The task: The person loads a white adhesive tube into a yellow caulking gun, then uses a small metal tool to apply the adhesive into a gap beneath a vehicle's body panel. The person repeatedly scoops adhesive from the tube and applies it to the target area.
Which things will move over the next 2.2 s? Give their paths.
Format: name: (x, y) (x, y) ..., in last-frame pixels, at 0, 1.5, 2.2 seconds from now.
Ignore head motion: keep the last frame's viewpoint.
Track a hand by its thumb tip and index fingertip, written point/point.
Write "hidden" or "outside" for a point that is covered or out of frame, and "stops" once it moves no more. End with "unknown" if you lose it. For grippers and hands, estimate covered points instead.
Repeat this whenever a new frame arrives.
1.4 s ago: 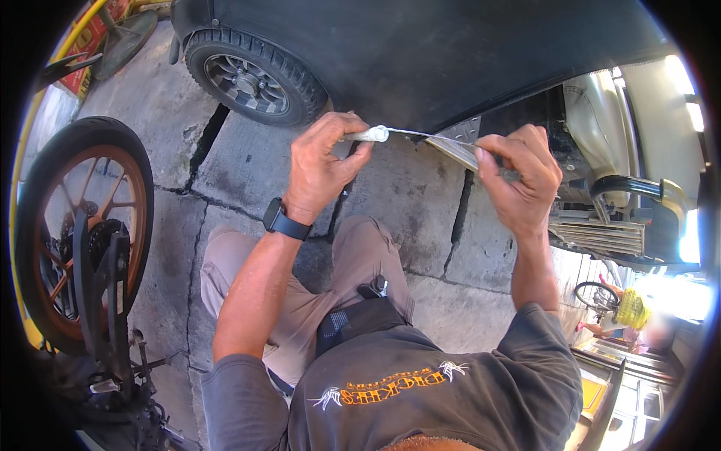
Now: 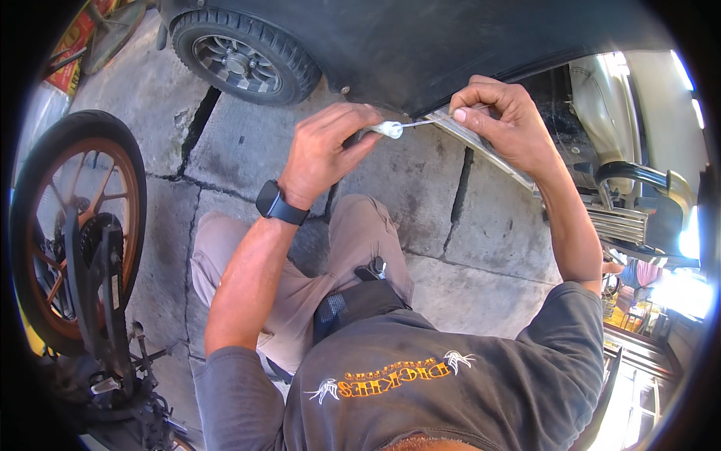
white plastic nozzle: (385, 129) (374, 120) (361, 118)
thin metal tool: (426, 122) (428, 135) (444, 141)
left hand: (374, 135)/(376, 120) (366, 122)/(361, 109) (363, 119)/(354, 104)
right hand: (456, 116)/(456, 118) (464, 143)/(461, 145) (487, 154)/(486, 152)

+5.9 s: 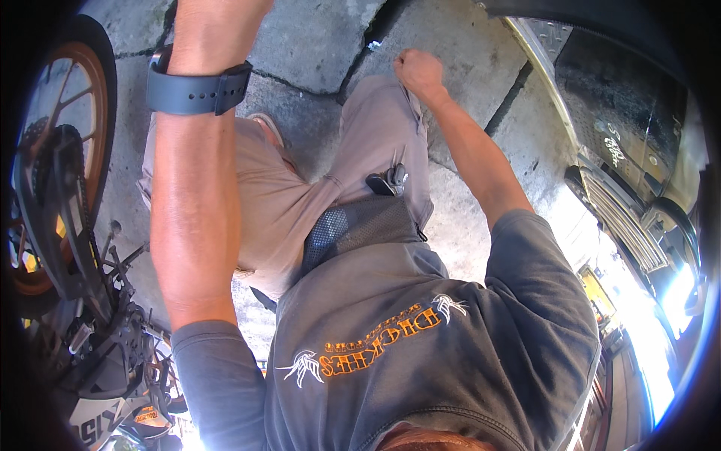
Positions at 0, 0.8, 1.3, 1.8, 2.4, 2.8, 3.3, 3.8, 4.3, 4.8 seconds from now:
thin metal tool: hidden hidden (379, 57) (429, 30) outside outside outside outside outside outside
right hand: (399, 61)/(403, 63) (389, 55)/(394, 57) (389, 66)/(390, 66) (450, 46)/(448, 47) (531, 53)/(529, 45) (467, 29)/(465, 28) (477, 18)/(467, 19) (482, 24)/(477, 22) (483, 29)/(482, 27) (473, 34)/(469, 34)

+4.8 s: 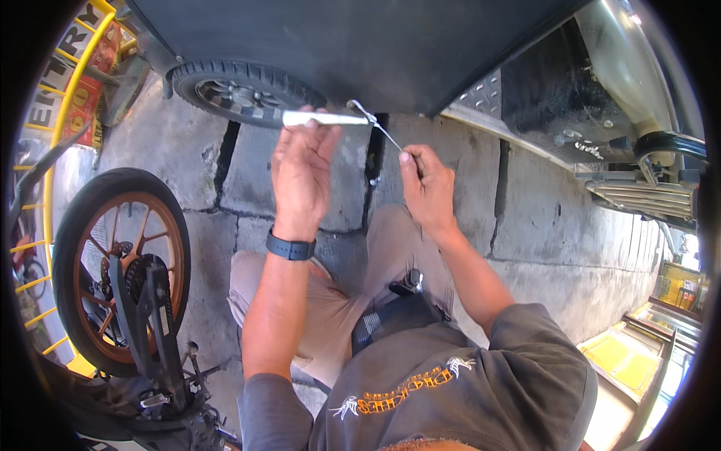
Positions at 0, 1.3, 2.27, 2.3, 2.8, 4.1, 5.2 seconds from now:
white plastic nozzle: (323, 118) hidden hidden hidden (311, 123) (266, 173) (186, 439)
thin metal tool: (383, 131) (385, 175) (382, 176) (382, 176) (380, 177) hidden hidden
left hand: (304, 119)/(305, 106) (243, 123)/(251, 110) (254, 134)/(266, 120) (262, 128)/(272, 114) (325, 132)/(311, 109) (265, 205)/(228, 185) unknown
right hand: (404, 152)/(404, 152) (395, 176)/(396, 174) (407, 180)/(409, 180) (409, 182)/(412, 182) (387, 174)/(387, 174) (294, 163)/(298, 153) (194, 446)/(175, 432)

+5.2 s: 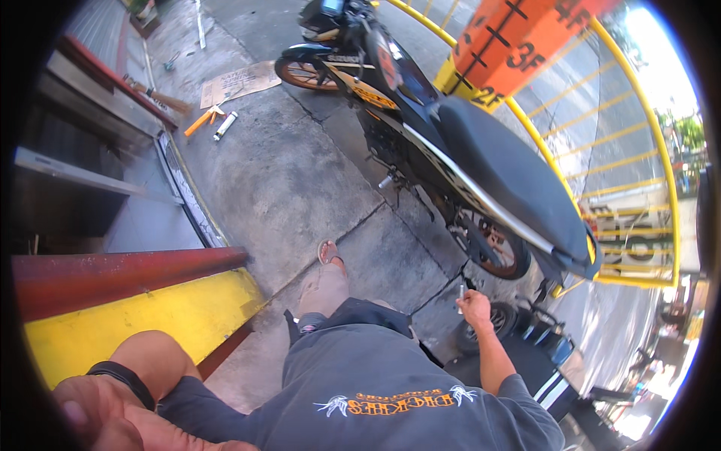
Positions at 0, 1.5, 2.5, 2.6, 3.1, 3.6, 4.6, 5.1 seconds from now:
white plastic nozzle: (461, 298) (320, 121) (161, 134) (148, 148) (155, 152) (150, 162) stops
white adhesive tube: (225, 125) (225, 125) (225, 125) (225, 125) (226, 129) (179, 141) (192, 140) (193, 137)
left hand: (142, 373)/(158, 410) (162, 82)/(159, 68) (161, 137)/(157, 139) (151, 149)/(147, 152) (160, 153)/(156, 155) (153, 161)/(149, 163) stops
right hand: (459, 302)/(466, 301) (315, 124)/(323, 123) (201, 127)/(205, 125) (215, 128)/(215, 126) (225, 133)/(216, 131) (180, 144)/(169, 140) (187, 145)/(188, 140) (190, 144)/(190, 138)

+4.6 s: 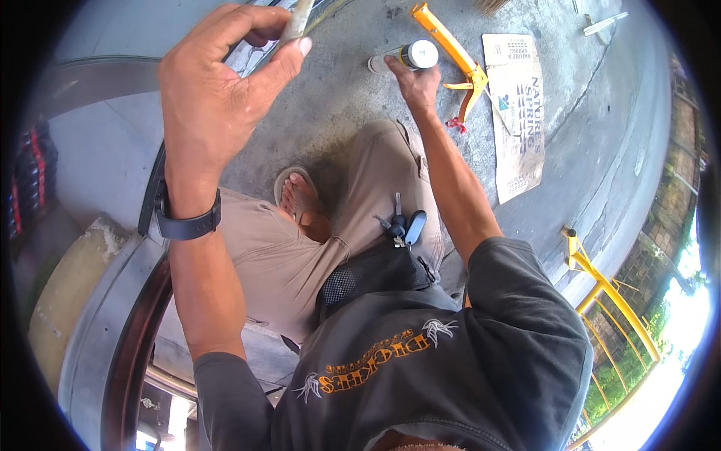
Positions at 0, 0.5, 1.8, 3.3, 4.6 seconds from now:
white plastic nozzle: (299, 20) (282, 24) (263, 23) (264, 7) (269, 16)
white adhesive tube: (406, 58) (412, 56) (424, 65) (426, 52) (442, 39)
left hand: (299, 44)/(286, 23) (288, 39)/(273, 17) (270, 47)/(259, 30) (267, 29)/(259, 15) (269, 40)/(259, 23)
right hand: (391, 55)/(406, 49) (392, 57)/(411, 52) (413, 59)/(430, 57) (405, 46)/(421, 41) (430, 33)/(451, 29)

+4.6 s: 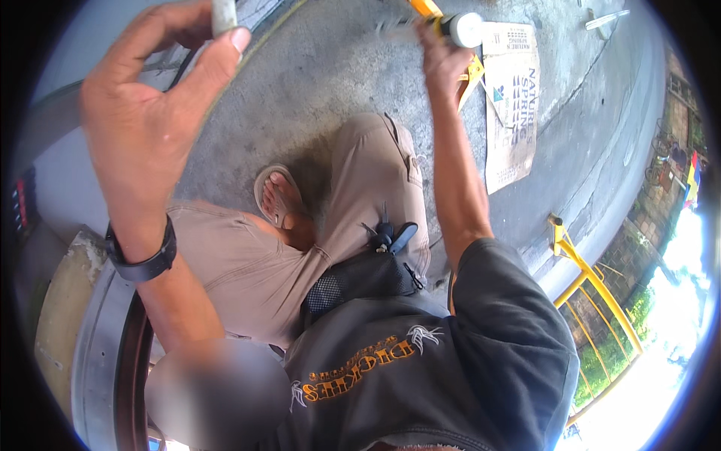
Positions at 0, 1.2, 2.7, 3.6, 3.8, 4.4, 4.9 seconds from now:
white plastic nozzle: (224, 16) outside (206, 2) (217, 8) (176, 30) (182, 30) (214, 16)
white adhesive tube: (439, 29) (420, 29) (427, 33) (429, 22) (599, 49) (625, 67) (456, 17)
left hand: (225, 49)/(212, 27) (212, 34)/(198, 16) (224, 47)/(203, 29) (226, 45)/(213, 26) (201, 60)/(185, 41) (204, 64)/(190, 44) (227, 47)/(209, 27)
right hand: (427, 22)/(450, 18) (392, 27)/(405, 27) (401, 34)/(417, 38) (405, 23)/(423, 23) (462, 12)/(476, 14) outside (429, 15)/(460, 2)

